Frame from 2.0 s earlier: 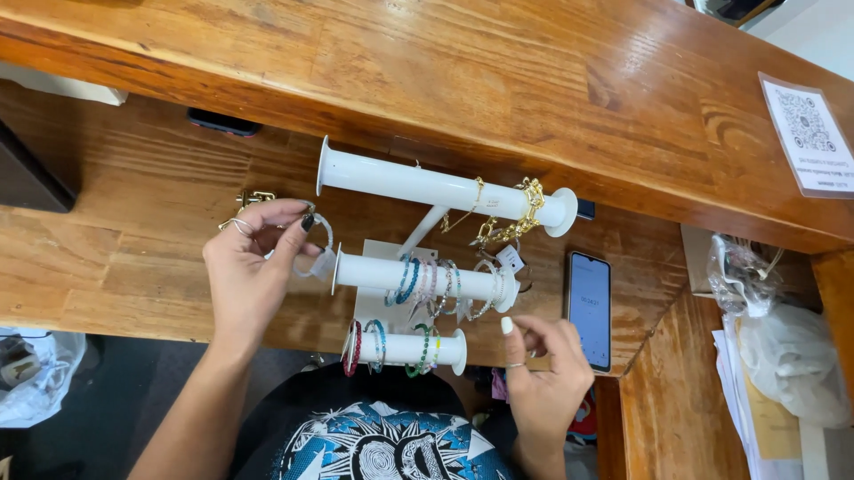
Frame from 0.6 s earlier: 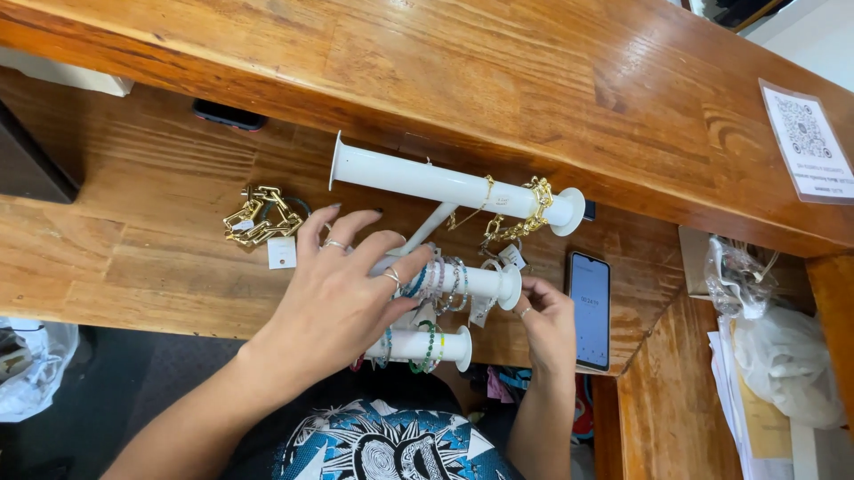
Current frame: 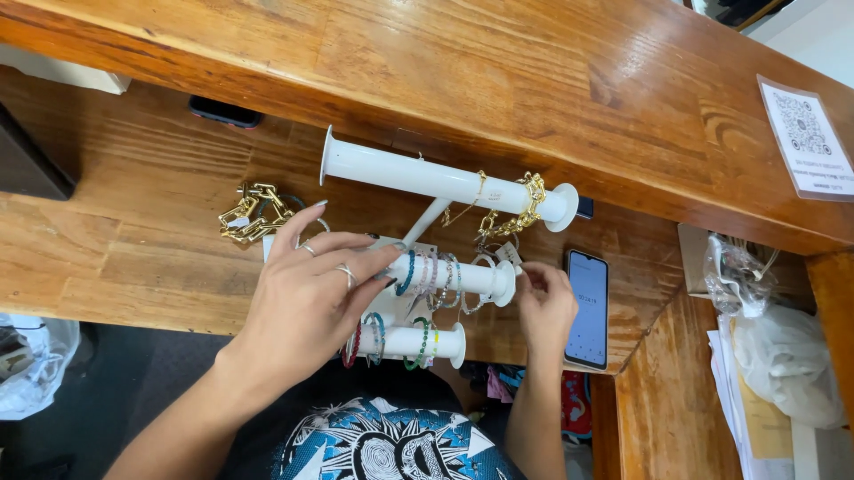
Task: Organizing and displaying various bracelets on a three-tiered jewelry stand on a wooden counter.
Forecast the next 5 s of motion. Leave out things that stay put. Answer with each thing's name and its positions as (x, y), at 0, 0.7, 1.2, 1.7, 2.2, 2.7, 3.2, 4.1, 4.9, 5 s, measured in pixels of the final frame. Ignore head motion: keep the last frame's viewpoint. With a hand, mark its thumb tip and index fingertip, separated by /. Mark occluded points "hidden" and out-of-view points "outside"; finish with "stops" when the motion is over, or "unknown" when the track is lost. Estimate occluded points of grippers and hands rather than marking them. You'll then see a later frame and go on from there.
dark teal beaded bracelet: (406, 271) (406, 271) (406, 271) (406, 271) (390, 266) (374, 261) (343, 255) (328, 253) hidden hidden
pale pink beaded bracelet: (424, 275) (424, 275) (424, 275) (424, 275) (424, 275) (424, 275) (424, 275) (424, 275) (398, 271) (394, 271)
grey-green beaded bracelet: (456, 279) (456, 279) (456, 279) (456, 279) (456, 279) (456, 279) (460, 280) (523, 285) hidden hidden
clear beaded bracelet: (479, 283) (488, 284) (506, 294) (513, 288) hidden hidden hidden hidden hidden hidden
left hand: (386, 275)/(396, 256) (311, 254)/(316, 240) (299, 235)/(295, 214) (403, 318)/(418, 254) (405, 291)/(416, 269) (366, 279)/(380, 267) (314, 264)/(322, 244) (321, 276)/(322, 264) (419, 308)/(418, 266) (421, 301)/(426, 266)
right hand: (523, 280)/(522, 268) (478, 319)/(483, 303) (523, 313)/(523, 309) (514, 291)/(509, 282) (507, 287)/(511, 272) (499, 335)/(500, 323) (457, 312)/(461, 305) (541, 305)/(532, 303) (497, 297)/(492, 278) (498, 293)/(502, 296)

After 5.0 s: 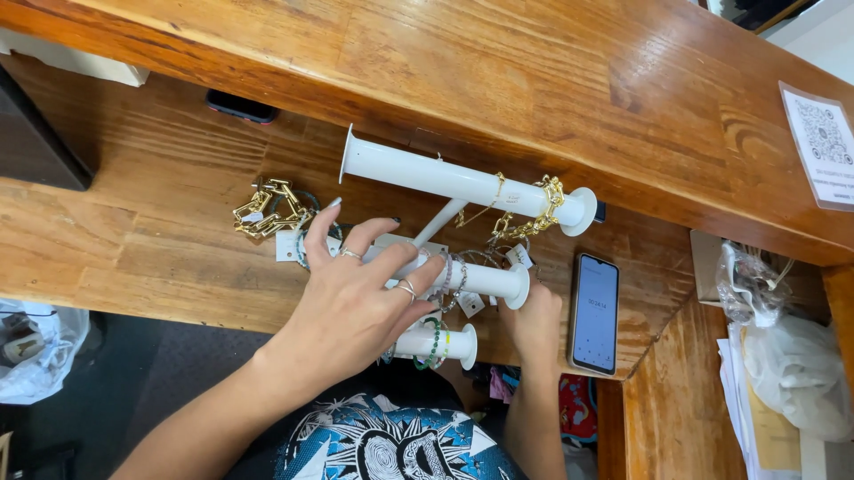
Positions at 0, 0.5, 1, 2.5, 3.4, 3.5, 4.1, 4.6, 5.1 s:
red beaded bracelet: (364, 342) (364, 342) (364, 342) hidden (370, 346) (371, 347) (377, 354) (343, 306) (291, 251)
green beaded bracelet: (431, 344) (431, 344) (431, 344) (431, 344) (465, 353) (464, 353) (435, 341) stops
pale pink beaded bracelet: (404, 268) (390, 265) (348, 245) hidden hidden hidden hidden hidden hidden
yellow and white beaded bracelet: (447, 343) (447, 343) (447, 343) (447, 343) (447, 343) (447, 343) (447, 343) (471, 358) (479, 325)
left hand: (431, 299)/(438, 264) (391, 257)/(405, 225) (321, 236)/(302, 190) (405, 376)/(394, 327) (374, 374)/(365, 372) (375, 374)/(362, 372) (387, 376)/(376, 374) (336, 314)/(336, 330) (278, 249)/(291, 266)
right hand: (506, 293)/(509, 297) (527, 317)/(529, 322) (479, 351)/(490, 334) (440, 374)/(434, 374) (474, 371)/(473, 368) (471, 373)/(473, 366) (442, 372)/(440, 386) (466, 375)/(465, 373) (489, 333)/(474, 341)

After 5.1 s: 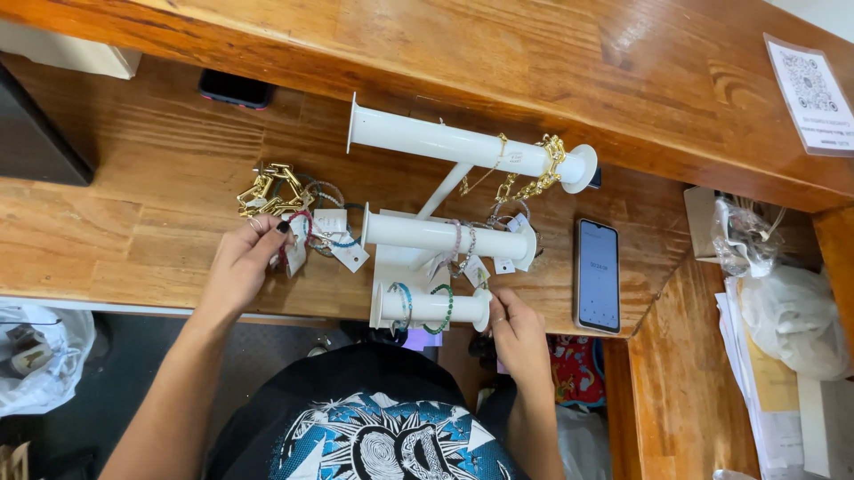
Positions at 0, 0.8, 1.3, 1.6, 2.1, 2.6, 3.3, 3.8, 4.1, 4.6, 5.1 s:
green beaded bracelet: (440, 309) (440, 309) (441, 310) (456, 288) (480, 285) (484, 271) hidden hidden hidden hidden hidden
silver link bracelet: (468, 247) (468, 247) (468, 247) (468, 247) (468, 247) (468, 247) (468, 247) (468, 247) (472, 244) (533, 253) (523, 258)
grey beaded bracelet: (395, 311) (395, 311) hidden hidden hidden hidden (307, 259) (298, 258) (292, 256) (282, 254) (282, 254)
left hand: (283, 229)/(296, 245) (370, 300)/(364, 274) (406, 320)/(399, 284) (405, 312)/(395, 301) (388, 311)/(403, 313) (405, 315)/(409, 316) (312, 263)/(317, 263) (278, 261)/(307, 213) (410, 295)/(392, 267) (456, 255)/(457, 242) (476, 245)/(510, 240)
right hand: (495, 297)/(480, 306) (499, 304)/(493, 294) (445, 311)/(435, 294) (468, 307)/(462, 299) (497, 303)/(492, 282) (499, 257)/(509, 247) (495, 298)/(494, 281) (484, 287)/(490, 278) (469, 274)/(470, 269) (554, 260)/(551, 258) (528, 270)/(515, 253)

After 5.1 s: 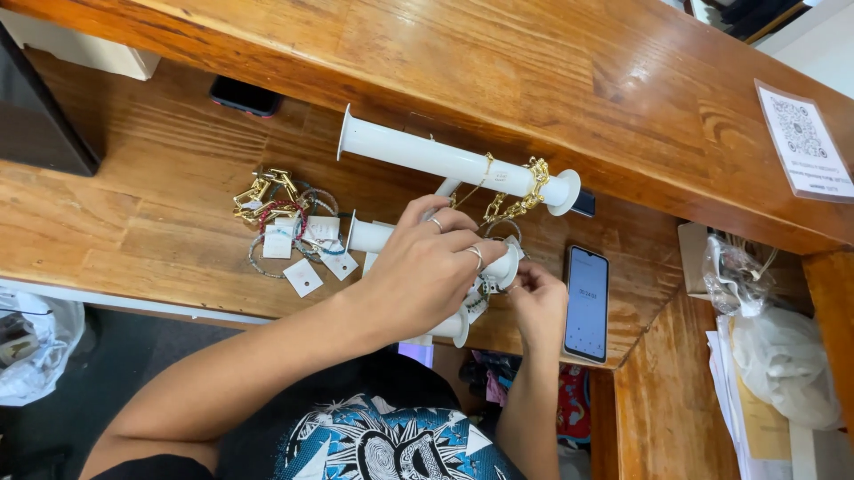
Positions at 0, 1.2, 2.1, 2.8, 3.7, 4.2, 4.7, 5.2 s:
chunky gold chain bracelet: (528, 189) (528, 189) (528, 189) (583, 196) (517, 232) (495, 245) (490, 248) (487, 248)
thin gold bracelet: (479, 179) (479, 179) (479, 179) (479, 179) (489, 188) (494, 192) (467, 165) (429, 128)
turquoise beaded bracelet: hidden (394, 313) (363, 324) (341, 245) hidden hidden hidden hidden
left hand: (463, 258)/(496, 255) (380, 329)/(407, 325) (338, 326)/(347, 329) (326, 257)/(332, 261) (481, 147)/(508, 160) (524, 181)/(526, 170) (618, 184)/(625, 179) (666, 93)/(705, 88)
right hand: (518, 290)/(505, 272) (525, 258)/(506, 250) (555, 202)/(579, 184) (608, 199)/(638, 183) (531, 222)/(531, 216) (489, 256)/(491, 253) (501, 266)/(489, 239) (504, 265)/(490, 241)

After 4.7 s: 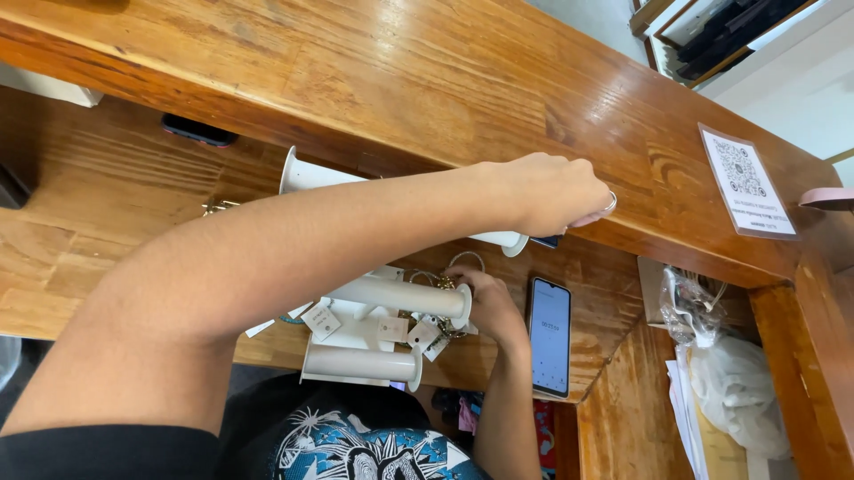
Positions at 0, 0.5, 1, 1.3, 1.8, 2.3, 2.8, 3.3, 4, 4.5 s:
chunky gold chain bracelet: (444, 284) (442, 283) (460, 279) (465, 277) (538, 237) (491, 238) (467, 237) (413, 218) stops
thin gold bracelet: (404, 214) (358, 181) (285, 130) (239, 162) (295, 174) (297, 175) hidden hidden (370, 212) (370, 212)
left hand: (562, 227)/(568, 223) (594, 148)/(629, 146) (339, 61)/(317, 13) (212, 124)/(218, 102) (284, 183)/(299, 134) (294, 181)/(312, 140) (309, 193)/(302, 193) (338, 248)/(401, 199) (245, 264)/(253, 242) (268, 277)/(265, 247)
right hand: (454, 303)/(443, 276) (458, 301)/(446, 277) (476, 289)/(469, 272) (479, 283)/(481, 267) (555, 237)/(568, 217) (512, 235)/(514, 214) (478, 248)/(487, 223) (443, 262)/(426, 226) (463, 318)/(449, 300) (485, 323)/(483, 315)

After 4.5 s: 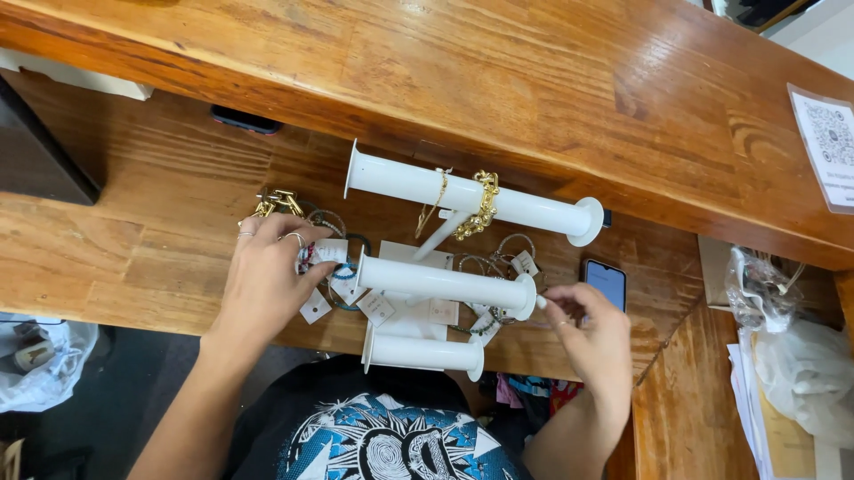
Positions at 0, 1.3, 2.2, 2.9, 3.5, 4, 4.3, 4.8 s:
turquoise beaded bracelet: hidden hidden (354, 205) (418, 192) stops
lilac beaded bracelet: (536, 301) (569, 212) (541, 217) stops
silver link bracelet: hidden hidden hidden hidden hidden (556, 274) (526, 293) (479, 297)
left hand: (330, 264)/(326, 233) (340, 270)/(346, 265) (328, 199)/(353, 164) (372, 208)/(371, 127) (359, 245)/(348, 184) (335, 261)/(323, 214) (312, 255)/(309, 218) (319, 272)/(321, 256)
right hand: (547, 306)/(544, 299) (579, 210)/(579, 193) (620, 222)/(615, 182) (570, 271)/(574, 259) (528, 263)/(526, 259) (581, 268)/(592, 259) (547, 290)/(559, 280) (484, 318)/(497, 317)

